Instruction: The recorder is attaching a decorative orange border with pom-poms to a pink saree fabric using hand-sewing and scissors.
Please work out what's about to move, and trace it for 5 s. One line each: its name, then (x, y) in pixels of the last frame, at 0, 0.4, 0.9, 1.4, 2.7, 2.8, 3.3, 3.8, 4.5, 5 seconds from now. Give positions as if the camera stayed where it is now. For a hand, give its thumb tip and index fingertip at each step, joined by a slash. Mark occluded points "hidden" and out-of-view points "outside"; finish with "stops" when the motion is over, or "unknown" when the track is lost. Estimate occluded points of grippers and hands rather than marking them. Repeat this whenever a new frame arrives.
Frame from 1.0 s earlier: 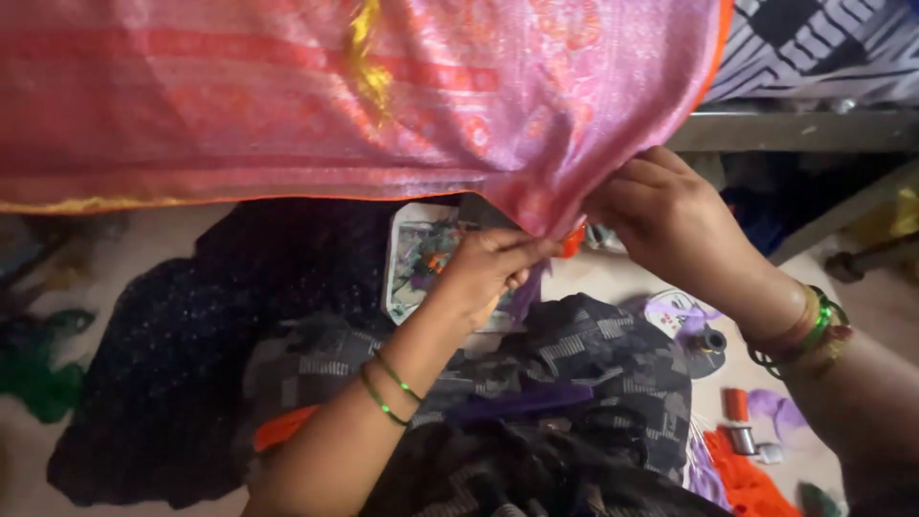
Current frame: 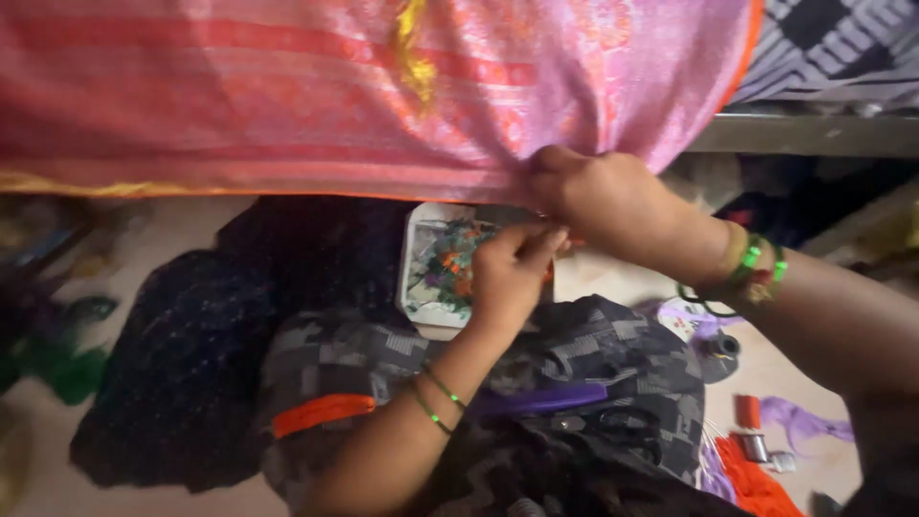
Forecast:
purple thread tassel: hidden hidden hidden hidden (598, 265) (593, 268) (561, 282) (577, 269) (587, 271) (594, 272)
left hand: (559, 234)/(559, 234) (566, 247)/(565, 247) (567, 251)/(567, 245) (578, 246)/(571, 240) (595, 250)/(587, 242) (590, 256)/(577, 251) (574, 250)/(566, 244) (598, 264)/(590, 262) (577, 253)/(575, 253) (591, 266)/(587, 267)
right hand: (557, 223)/(535, 194) (582, 226)/(582, 211) (621, 276)/(605, 266) (590, 229)/(582, 214) (618, 240)/(610, 241) (607, 243)/(598, 246) (589, 246)/(586, 251) (601, 252)/(604, 247) (602, 268)/(600, 235) (621, 257)/(622, 246)

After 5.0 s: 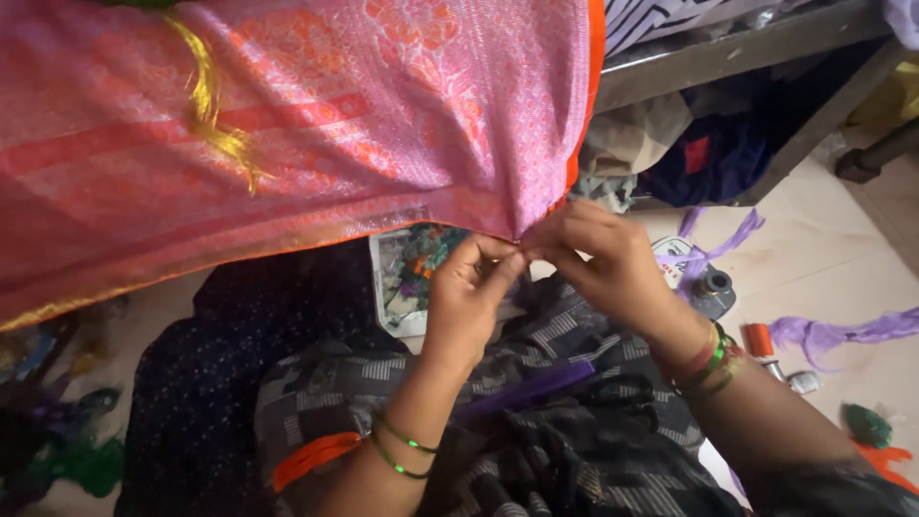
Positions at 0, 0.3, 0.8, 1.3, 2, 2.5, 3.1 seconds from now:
pink saree with orange border: (299, 138) (299, 144) (293, 137) (294, 143) (281, 142) (289, 141) (279, 146)
purple thread tassel: (523, 266) (527, 266) (512, 268) (514, 272) (503, 270) (496, 270) (503, 287)
left hand: (520, 260)/(518, 261) (538, 273)/(535, 270) (497, 249)/(509, 224) (495, 232)/(486, 240) (508, 252)/(507, 248) (507, 258)/(496, 252) (485, 245)/(485, 245)
right hand: (540, 248)/(535, 237) (547, 236)/(545, 227) (538, 260)/(540, 247) (553, 252)/(528, 242) (526, 242)/(520, 220) (523, 250)/(511, 237) (540, 247)/(547, 242)

